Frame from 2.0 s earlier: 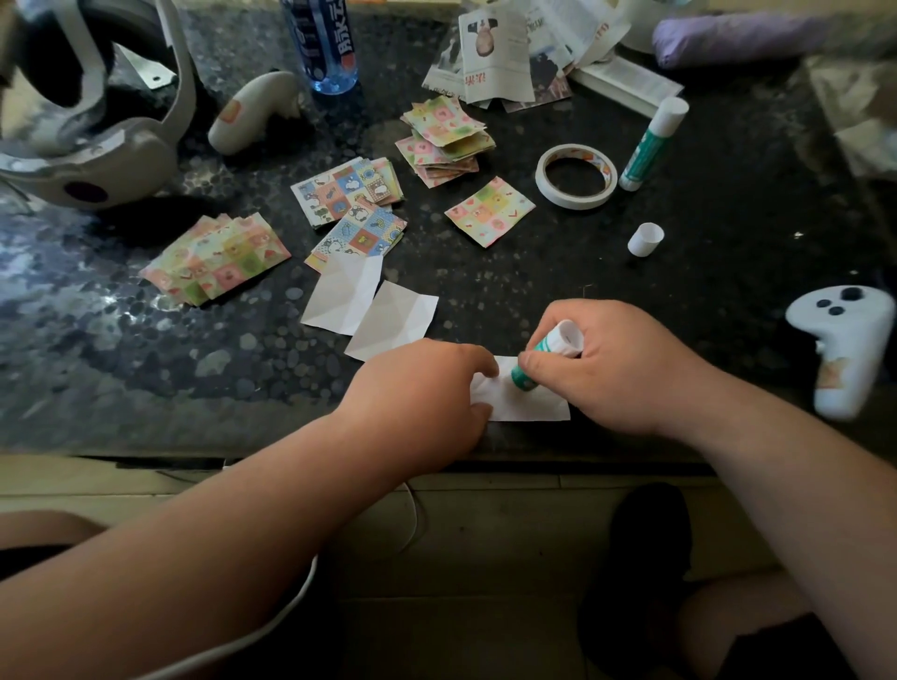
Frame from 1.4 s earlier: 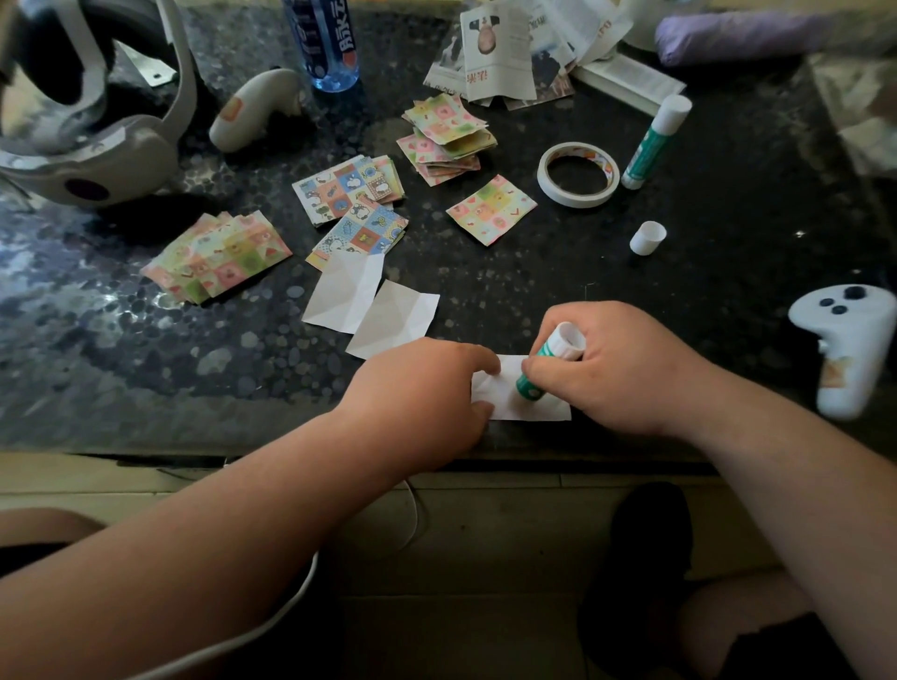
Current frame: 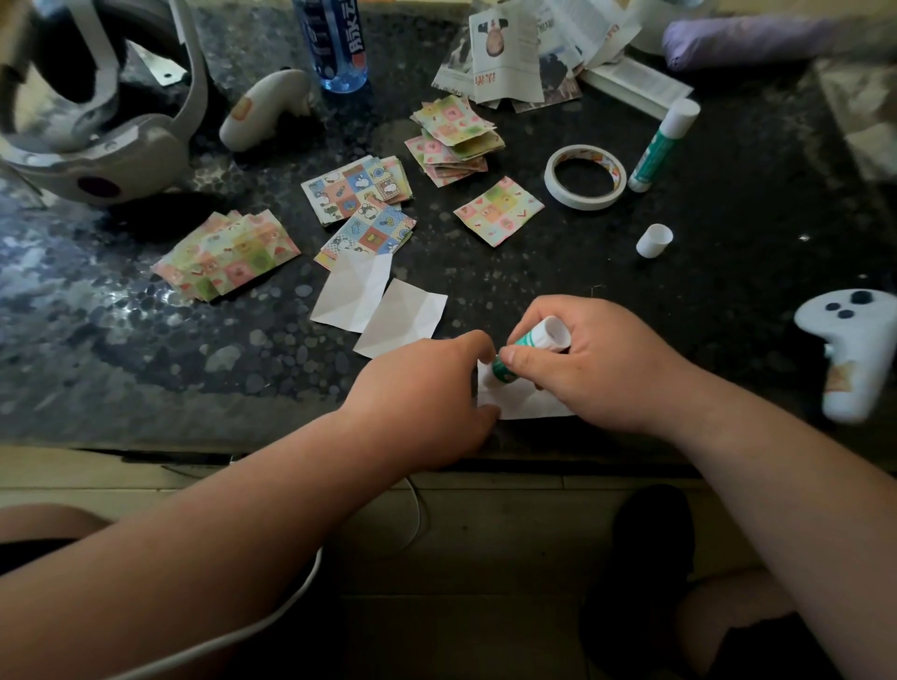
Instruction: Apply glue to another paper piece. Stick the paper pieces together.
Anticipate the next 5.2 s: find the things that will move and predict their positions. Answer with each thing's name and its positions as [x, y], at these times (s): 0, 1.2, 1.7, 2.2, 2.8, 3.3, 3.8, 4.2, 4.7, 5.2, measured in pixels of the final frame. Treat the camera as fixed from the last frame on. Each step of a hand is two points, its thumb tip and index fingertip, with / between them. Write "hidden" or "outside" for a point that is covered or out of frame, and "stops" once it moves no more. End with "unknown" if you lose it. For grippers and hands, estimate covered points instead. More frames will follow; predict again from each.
green and white glue stick: [531, 348] [567, 349] [576, 348] [687, 273] [609, 289] [625, 287] [626, 272] stops
pink and green patterned paper with white back: [524, 393] [529, 388] [529, 387] [529, 387] [531, 385] [466, 373] stops
pink and green patterned paper with white back: [402, 318] [402, 318] [402, 318] [402, 318] [402, 318] [426, 314] [402, 325] [389, 268] [436, 272] [469, 301]
left hand: [501, 390]/[493, 348] [502, 388]/[499, 340] [501, 389]/[498, 341] [502, 389]/[498, 343] [501, 357]/[495, 346] [420, 312]/[408, 319] [379, 336]/[361, 317] [380, 287]/[382, 299] [423, 302]/[412, 329] [393, 291]/[416, 279]
right hand: [499, 348]/[513, 353] [536, 355]/[543, 355] [545, 352]/[553, 353] [676, 247]/[674, 268] [593, 315]/[627, 273] [602, 321]/[633, 209] [590, 406]/[627, 402] [466, 326]/[483, 342] [460, 271]/[457, 277] [490, 288]/[466, 271]

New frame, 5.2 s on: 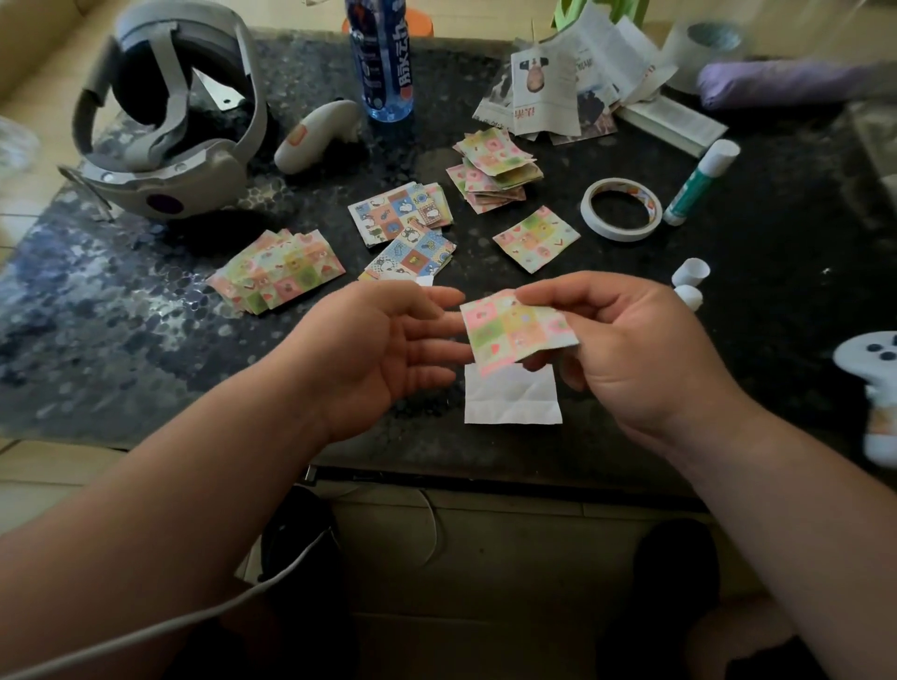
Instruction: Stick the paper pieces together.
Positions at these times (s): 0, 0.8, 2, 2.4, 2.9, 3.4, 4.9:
pink and green patterned paper with white back: [512, 395] [512, 395] [521, 386] [482, 361] [478, 370] [485, 367] [492, 354]
pink and green patterned paper with white back: [516, 328] [525, 350] [578, 386] [546, 364] [540, 352] [547, 359] [545, 343]
left hand: [444, 316]/[464, 305] [474, 302]/[472, 304] [515, 365]/[501, 369] [486, 357]/[488, 341] [499, 346]/[493, 331] [475, 337]/[483, 343] [489, 306]/[495, 314]
right hand: [537, 317]/[515, 300] [530, 356]/[530, 361] [577, 385]/[558, 369] [547, 372]/[521, 346] [532, 324]/[516, 330] [540, 333]/[524, 330] [551, 315]/[518, 305]

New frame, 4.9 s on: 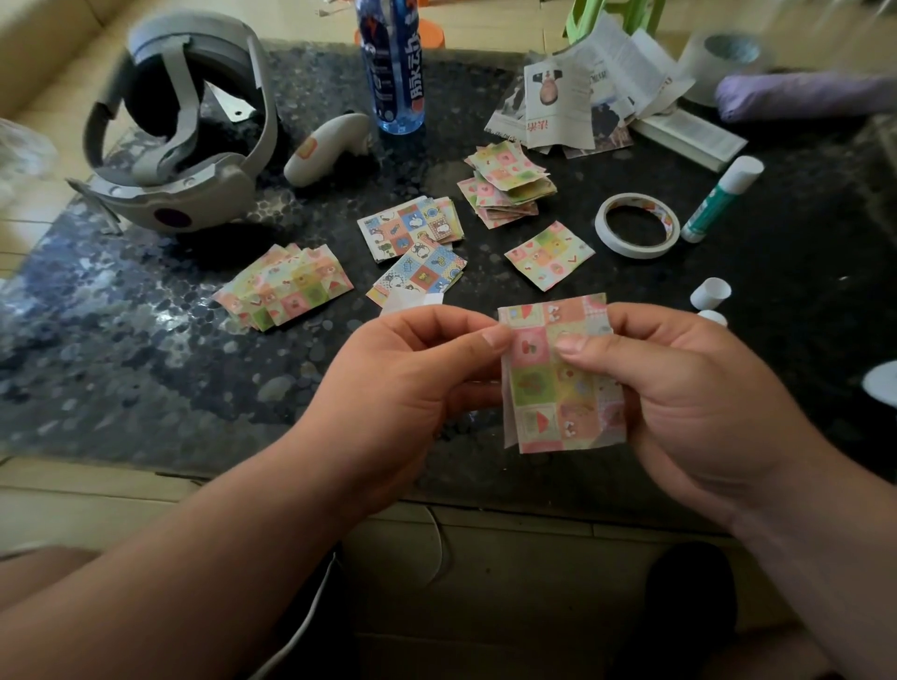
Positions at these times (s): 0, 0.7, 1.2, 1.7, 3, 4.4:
pink and green patterned paper with white back: [562, 374] [572, 380] [576, 385] [572, 386] [560, 383] [541, 375]
left hand: [505, 337]/[511, 345] [519, 341]/[523, 345] [507, 336]/[527, 339] [507, 340]/[525, 343] [503, 344]/[513, 328] [496, 339]/[492, 336]
right hand: [570, 346]/[534, 332] [577, 343]/[542, 331] [572, 342]/[541, 330] [566, 342]/[541, 331] [550, 334]/[531, 331] [537, 340]/[524, 354]

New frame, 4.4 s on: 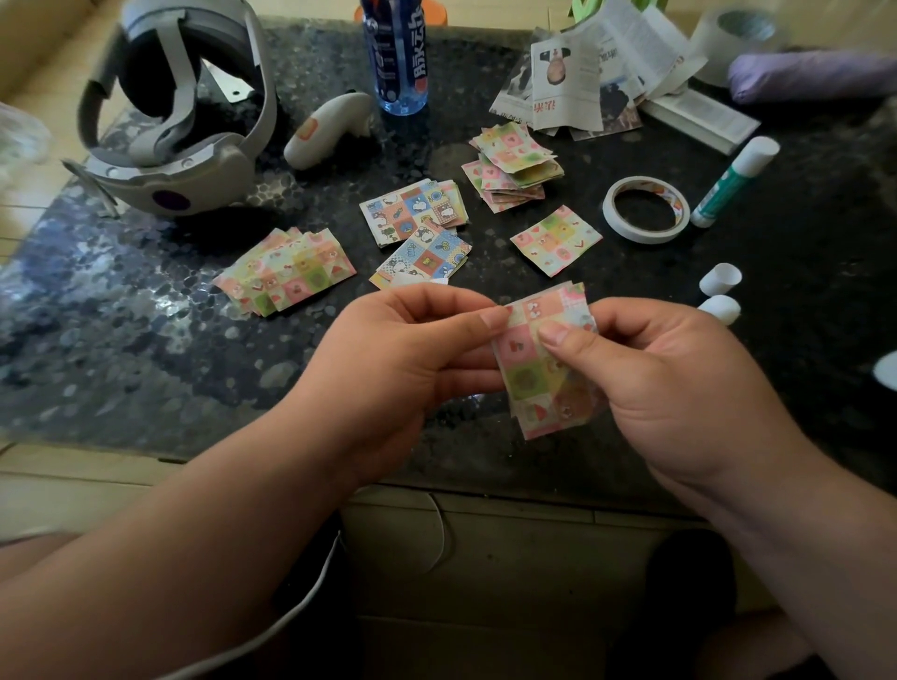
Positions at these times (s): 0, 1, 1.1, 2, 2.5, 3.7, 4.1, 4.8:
pink and green patterned paper with white back: [551, 360] [545, 362] [548, 364] [570, 322] [568, 321] [547, 340] [547, 337] [548, 324]
left hand: [505, 323]/[501, 320] [498, 319]/[504, 328] [496, 317]/[505, 327] [515, 322]/[534, 328] [516, 322]/[531, 324] [500, 311]/[513, 337] [521, 324]/[525, 351] [528, 347]/[530, 373]
right hand: [546, 324]/[533, 339] [542, 322]/[536, 344] [540, 326]/[537, 352] [574, 319]/[524, 311] [570, 319]/[519, 314] [539, 339]/[513, 336] [539, 336]/[521, 341] [553, 336]/[531, 334]

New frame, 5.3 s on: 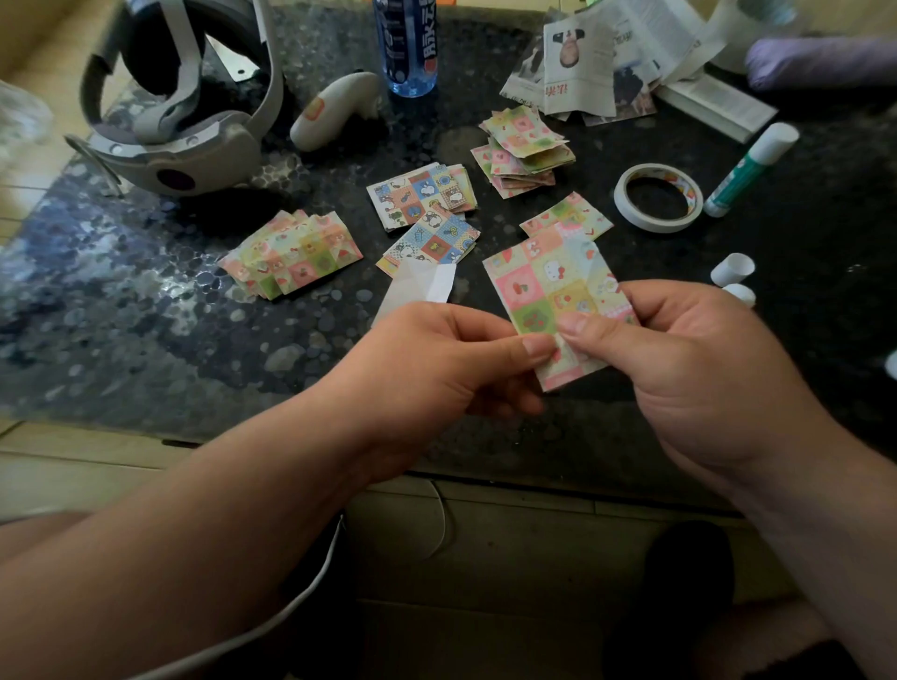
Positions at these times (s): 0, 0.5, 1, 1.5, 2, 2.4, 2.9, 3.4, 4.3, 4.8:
pink and green patterned paper with white back: hidden hidden hidden hidden hidden [556, 260] [570, 290] [581, 285] hidden hidden
pink and green patterned paper with white back: [559, 307] [560, 300] [557, 299] [543, 283] [550, 298] [567, 313] [568, 322] [585, 331] [581, 341] [586, 348]
left hand: [555, 350]/[556, 376] [557, 354]/[553, 380] [568, 379]/[557, 395] [554, 365]/[552, 372] [546, 352]/[542, 359] [544, 349]/[540, 346] [545, 325]/[529, 364] [543, 322]/[560, 349] [541, 323]/[548, 329] [555, 381]/[558, 399]
right hand: [564, 317]/[543, 323] [561, 310]/[549, 327] [555, 315]/[549, 327] [556, 326]/[553, 321] [555, 336]/[559, 322] [558, 356]/[553, 329] [565, 341]/[555, 323] [570, 339]/[567, 335] [578, 300]/[577, 302] [583, 295]/[596, 301]

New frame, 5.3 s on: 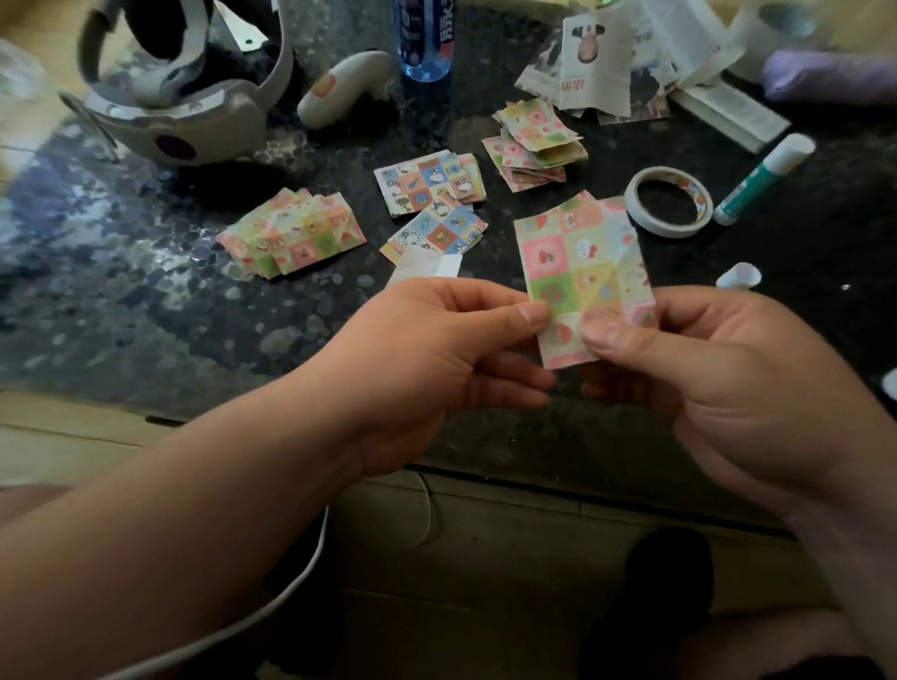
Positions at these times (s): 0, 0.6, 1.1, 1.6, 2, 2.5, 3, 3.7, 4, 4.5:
pink and green patterned paper with white back: [584, 280] [583, 267] [589, 266] [580, 269] [555, 280] [533, 362] stops
left hand: [549, 320]/[553, 331] [553, 343]/[558, 360] [561, 336]/[560, 360] [549, 311]/[550, 332] [526, 315]/[531, 334] [558, 495]/[533, 393] [555, 515]/[526, 406] [570, 554]/[543, 408] [584, 536]/[550, 400] [595, 533]/[568, 386]
right hand: [599, 335]/[567, 339] [597, 322]/[567, 311] [596, 326]/[572, 309] [588, 331]/[564, 308] [577, 321]/[575, 346] [549, 385]/[567, 401] [562, 383]/[577, 406] [571, 393]/[582, 410] [583, 398]/[591, 409] [599, 411]/[594, 405]

